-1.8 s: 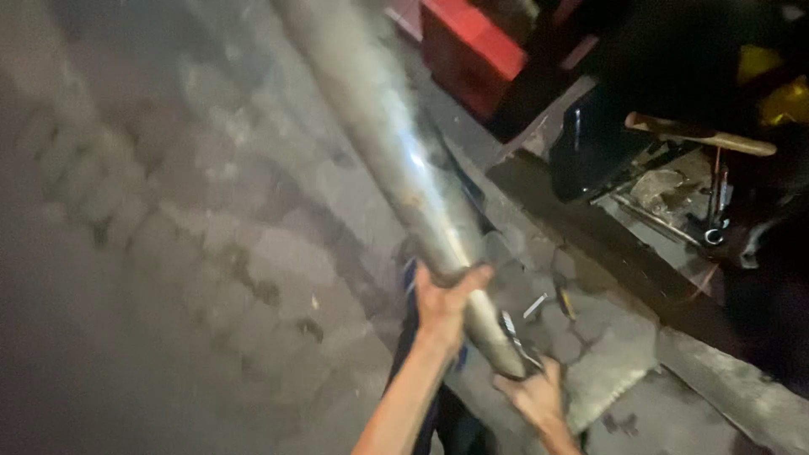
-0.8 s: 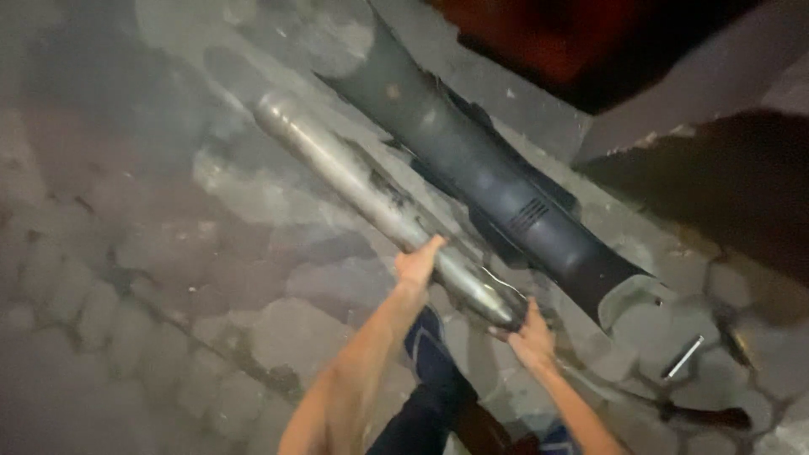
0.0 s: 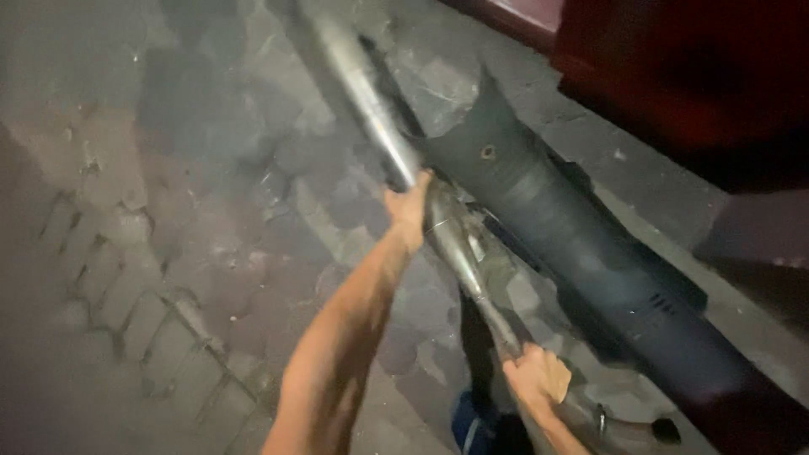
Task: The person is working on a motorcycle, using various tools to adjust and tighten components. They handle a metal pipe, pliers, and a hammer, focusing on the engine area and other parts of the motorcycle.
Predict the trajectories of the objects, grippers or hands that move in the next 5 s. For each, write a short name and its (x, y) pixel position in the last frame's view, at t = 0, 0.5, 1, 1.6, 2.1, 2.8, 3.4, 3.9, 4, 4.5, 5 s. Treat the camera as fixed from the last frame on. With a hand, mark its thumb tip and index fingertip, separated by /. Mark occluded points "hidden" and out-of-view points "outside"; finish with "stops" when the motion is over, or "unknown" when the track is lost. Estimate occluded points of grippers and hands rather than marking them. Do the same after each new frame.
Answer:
metal exhaust pipe: (430, 202) (410, 234) (405, 268) (619, 438) stops
left hand: (429, 171)/(388, 182) (458, 217)/(432, 224) (445, 236)/(423, 240) (417, 260)/(415, 254) (424, 448)/(422, 440) unknown
right hand: (506, 360)/(521, 360) (516, 345)/(534, 357) (504, 360)/(525, 343) (520, 360)/(531, 338) outside unknown

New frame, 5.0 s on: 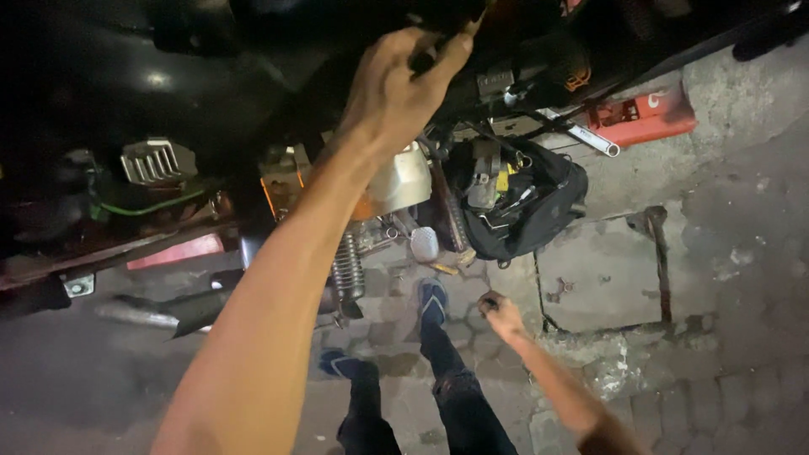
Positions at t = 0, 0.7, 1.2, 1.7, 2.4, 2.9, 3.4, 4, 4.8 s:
left hand: (469, 43)/(454, 49) (486, 64)/(458, 41) (482, 74)/(473, 50) unknown
right hand: (485, 304)/(485, 301) (523, 193)/(523, 192) (485, 213)/(485, 218) (454, 277)/(453, 273) (424, 260)/(436, 247) (513, 208)/(512, 225) (514, 125)/(520, 111) (456, 106)/(452, 97) (490, 193)/(513, 166)

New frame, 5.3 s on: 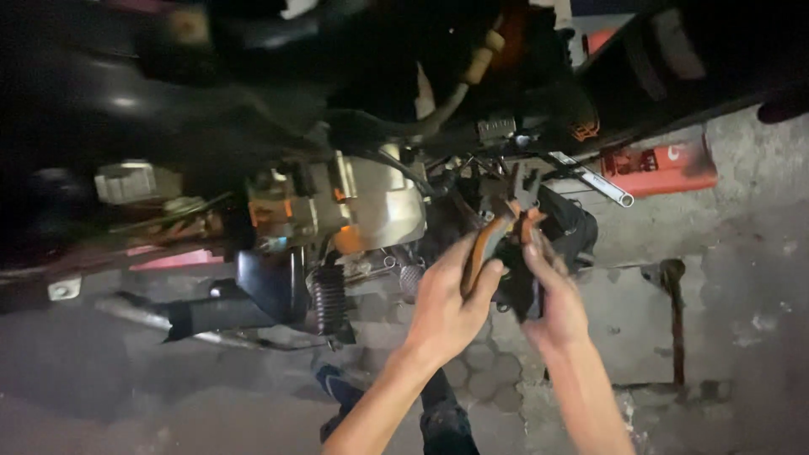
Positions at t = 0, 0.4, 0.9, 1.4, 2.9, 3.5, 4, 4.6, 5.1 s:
orange-handled pliers: (513, 221) (508, 242) (469, 248) (548, 152) (523, 171) (578, 130) (548, 141) (546, 149) (551, 139)
left hand: (497, 268)/(489, 233) (468, 307)/(463, 257) (444, 202)/(442, 185) (505, 116)/(460, 137) (456, 134)/(439, 128) (506, 122)/(464, 93) (506, 110)/(467, 118) (503, 128)/(471, 119) (508, 123)/(474, 115)
right hand: (531, 250)/(520, 227) (491, 301)/(490, 243) (455, 296)/(460, 245) (529, 215)/(522, 144) (543, 224)/(515, 173) (577, 193)/(577, 139) (566, 186)/(575, 164) (584, 177)/(603, 171) (543, 183)/(551, 134)

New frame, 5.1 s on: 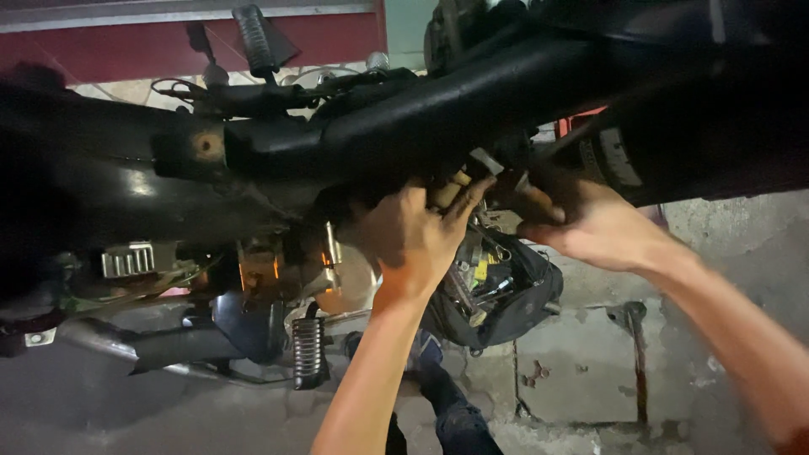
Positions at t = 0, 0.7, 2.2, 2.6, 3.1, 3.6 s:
orange-handled pliers: (525, 190) (507, 196) (459, 257) (456, 261) (478, 266) (521, 295)
short black rubber hose: hidden hidden (393, 220) (389, 224) (390, 39) (480, 15)
left hand: (484, 185)/(452, 173) (481, 192)/(441, 182) (428, 244)/(410, 215) (427, 237)/(407, 215) (393, 57)/(395, 37) (482, 11)/(462, 27)
right hand: (519, 234)/(524, 183) (527, 250)/(525, 224) (473, 307)/(459, 257) (477, 304)/(461, 247) (504, 316)/(476, 260) (514, 351)/(502, 308)

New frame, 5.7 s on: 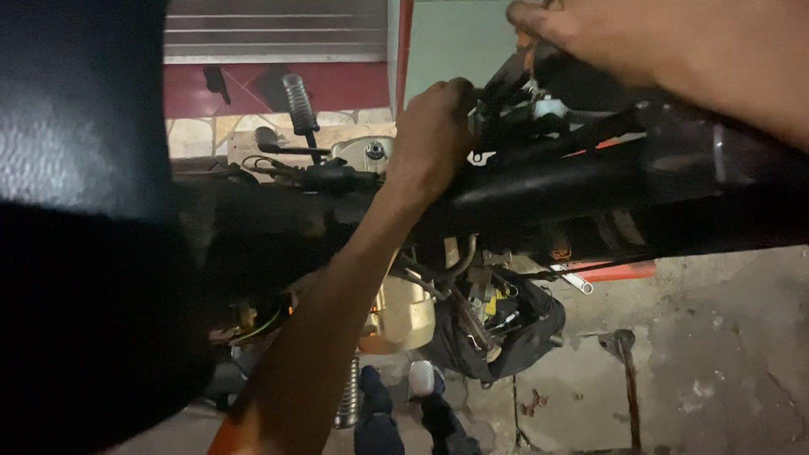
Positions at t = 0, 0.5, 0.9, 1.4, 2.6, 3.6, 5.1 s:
orange-handled pliers: (521, 63) (516, 61) (514, 61) (522, 57) (525, 63) (624, 18) hidden
short black rubber hose: (470, 104) (474, 104) (474, 96) (494, 91) (495, 102) (475, 115) (481, 214)
left hand: (473, 109)/(472, 96) (472, 109)/(466, 102) (476, 105)/(467, 94) (484, 112)/(472, 88) (484, 118)/(478, 112) (482, 125)/(476, 108) (489, 219)/(467, 167)
right hand: (575, 36)/(531, 3) (560, 33)/(527, 17) (563, 36)/(534, 11) (580, 36)/(535, 11) (595, 81)/(570, 5) (632, 56)/(611, 17) unknown

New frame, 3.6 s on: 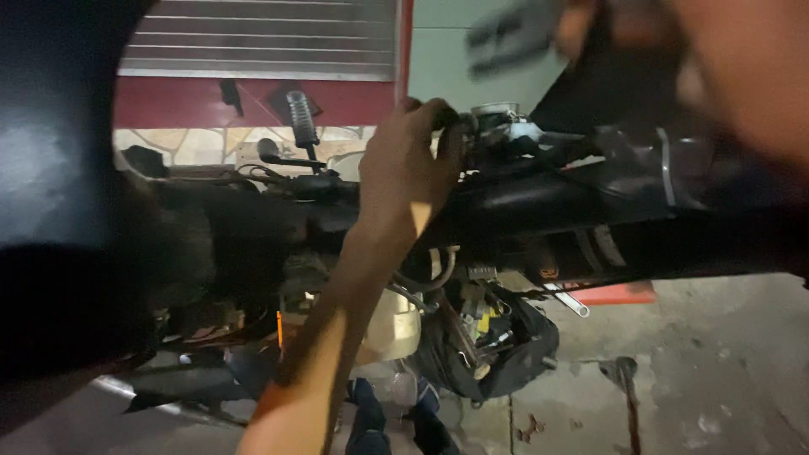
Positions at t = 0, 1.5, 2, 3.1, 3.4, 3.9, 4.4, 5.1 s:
short black rubber hose: (446, 120) (450, 217) (259, 411) (353, 318) (359, 327) (365, 366) (321, 374) (341, 355)
left hand: (453, 130)/(447, 114) (456, 222)/(436, 171) (277, 418)/(260, 391) (358, 321)/(340, 305) (361, 333)/(344, 308) (373, 376)/(359, 351) (329, 371)/(324, 359) (346, 349)/(343, 341)

